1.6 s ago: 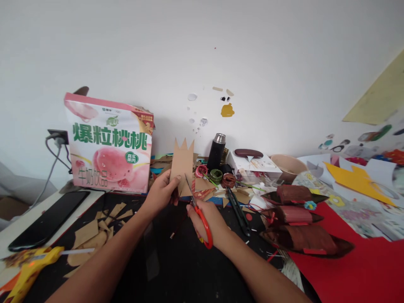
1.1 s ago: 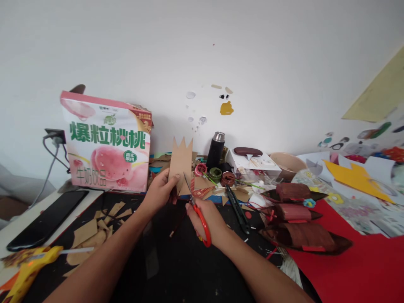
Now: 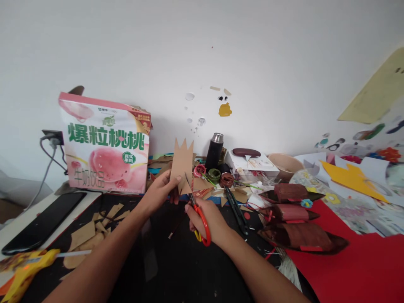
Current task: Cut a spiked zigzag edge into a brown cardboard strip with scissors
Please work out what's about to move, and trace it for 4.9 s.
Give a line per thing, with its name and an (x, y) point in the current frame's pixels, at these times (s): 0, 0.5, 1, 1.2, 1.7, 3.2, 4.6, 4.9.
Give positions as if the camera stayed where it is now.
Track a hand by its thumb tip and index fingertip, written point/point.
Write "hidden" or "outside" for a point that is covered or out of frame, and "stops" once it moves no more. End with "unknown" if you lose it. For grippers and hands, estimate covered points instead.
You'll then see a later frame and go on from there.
brown cardboard strip with spiked ends: (182, 165) (184, 165) (182, 163) (182, 161) (211, 149) (186, 161) (181, 161) (179, 160)
scissors with red and yellow handles: (195, 208) (196, 206) (195, 207) (196, 207) (209, 197) (198, 203) (196, 205) (195, 205)
left hand: (184, 177)/(179, 181) (192, 186)/(184, 184) (190, 188)/(181, 192) (191, 189)/(183, 192) (197, 192)/(192, 186) (179, 183)/(178, 187) (165, 164)/(167, 177) (178, 172)/(172, 184)
right hand: (186, 207)/(188, 215) (186, 207)/(186, 213) (186, 206)/(185, 213) (186, 206)/(185, 213) (198, 189)/(199, 199) (190, 202)/(188, 207) (187, 205)/(186, 207) (186, 206)/(185, 208)

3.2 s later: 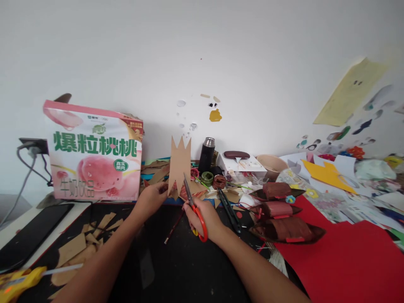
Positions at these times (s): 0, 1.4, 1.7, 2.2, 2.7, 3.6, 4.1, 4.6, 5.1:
brown cardboard strip with spiked ends: (180, 166) (175, 166) (173, 166) (142, 157) (174, 171) (204, 177) (202, 177) (199, 179) (186, 190)
scissors with red and yellow handles: (193, 206) (191, 208) (189, 208) (183, 214) (202, 194) (215, 186) (215, 187) (212, 189) (203, 194)
left hand: (173, 187)/(172, 192) (159, 169)/(161, 182) (172, 177)/(166, 189) (147, 167)/(143, 174) (174, 179)/(170, 185) (196, 203)/(192, 207) (194, 209)/(190, 210) (194, 208)/(186, 213) (177, 182)/(176, 188)
right hand: (184, 206)/(183, 210) (182, 209)/(181, 211) (181, 210)/(180, 212) (176, 218)/(177, 217) (193, 189)/(193, 196) (209, 178)/(210, 189) (207, 180)/(208, 189) (204, 182)/(206, 191) (193, 191)/(197, 197)

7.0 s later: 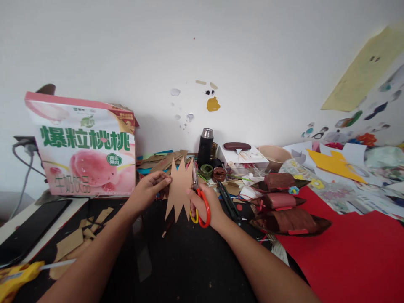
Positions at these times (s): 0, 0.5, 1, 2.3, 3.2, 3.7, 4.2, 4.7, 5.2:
brown cardboard strip with spiked ends: (180, 189) (179, 189) (178, 191) (173, 194) (178, 208) (176, 200) (177, 201) (174, 206) (173, 208)
scissors with red and yellow handles: (197, 190) (196, 190) (196, 191) (196, 192) (205, 184) (206, 182) (198, 188) (193, 193) (193, 194)
left hand: (174, 178)/(170, 184) (173, 178)/(169, 184) (174, 179)/(170, 185) (176, 182)/(177, 184) (185, 198)/(185, 200) (180, 187)/(182, 190) (172, 175)/(170, 181) (171, 175)/(168, 177) (160, 167)/(161, 174)
right hand: (183, 190)/(190, 197) (184, 191)/(189, 197) (182, 192)/(187, 195) (184, 189)/(188, 195) (195, 179)/(197, 187) (197, 176)/(198, 187) (185, 188)/(189, 193) (180, 194)/(185, 197) (179, 195)/(184, 198)

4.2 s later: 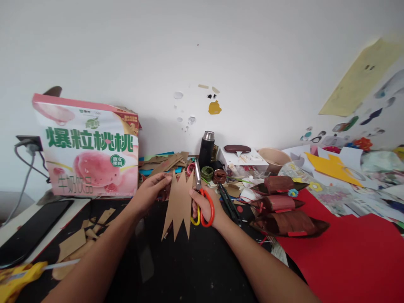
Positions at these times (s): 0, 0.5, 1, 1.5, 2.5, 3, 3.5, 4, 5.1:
brown cardboard strip with spiked ends: (179, 203) (176, 207) (175, 209) (176, 207) (175, 211) (180, 204) (182, 200) (183, 197) (158, 176)
left hand: (175, 177)/(173, 183) (174, 176)/(171, 179) (163, 169)/(164, 175) (174, 179)/(170, 183) (171, 175)/(170, 180) (171, 174)/(172, 182) (178, 184)/(174, 189) (181, 184)/(186, 185) (152, 164)/(150, 166)
right hand: (188, 190)/(191, 194) (182, 196)/(187, 199) (182, 197)/(186, 199) (184, 194)/(188, 199) (183, 195)/(189, 207) (188, 190)/(193, 202) (190, 188)/(194, 201) (193, 186)/(196, 200) (185, 191)/(183, 202)

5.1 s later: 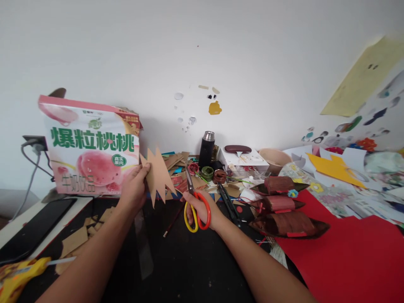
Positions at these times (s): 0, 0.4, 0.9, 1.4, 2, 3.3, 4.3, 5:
brown cardboard strip with spiked ends: (158, 175) (165, 179) (162, 185) (158, 183) (163, 185) (162, 182) (153, 181) (151, 182)
scissors with red and yellow handles: (193, 194) (186, 200) (187, 197) (191, 195) (189, 208) (188, 222) stops
left hand: (152, 164)/(150, 165) (161, 167)/(160, 167) (159, 179)/(159, 178) (153, 178)/(151, 177) (159, 181)/(156, 179) (160, 182)/(156, 178) (158, 197)/(165, 191) (165, 193)/(166, 171)
right hand: (184, 191)/(182, 201) (179, 201)/(176, 206) (177, 197)/(181, 203) (181, 194)/(185, 200) (182, 215)/(190, 200) (170, 210)/(172, 216) (173, 204)/(175, 217) (175, 203)/(175, 215)

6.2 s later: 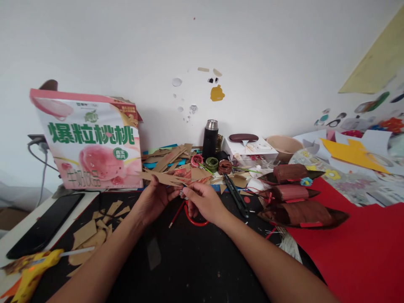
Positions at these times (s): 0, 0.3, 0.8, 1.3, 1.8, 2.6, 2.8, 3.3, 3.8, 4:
brown cardboard strip with spiked ends: (164, 178) (164, 179) (163, 179) (163, 178) (159, 177) (158, 176) (158, 176) (158, 176) (154, 171) (153, 172)
left hand: (158, 174)/(173, 171) (158, 175)/(175, 172) (159, 175)/(175, 172) (159, 177)/(175, 173) (160, 177)/(170, 167) (173, 185)/(171, 163) (173, 185)/(171, 164) (171, 184)/(171, 165) (156, 173)/(162, 164) (157, 172)/(166, 172)
right hand: (181, 189)/(183, 197) (181, 189)/(183, 198) (180, 189)/(182, 199) (181, 188)/(183, 198) (184, 184)/(181, 198) stops

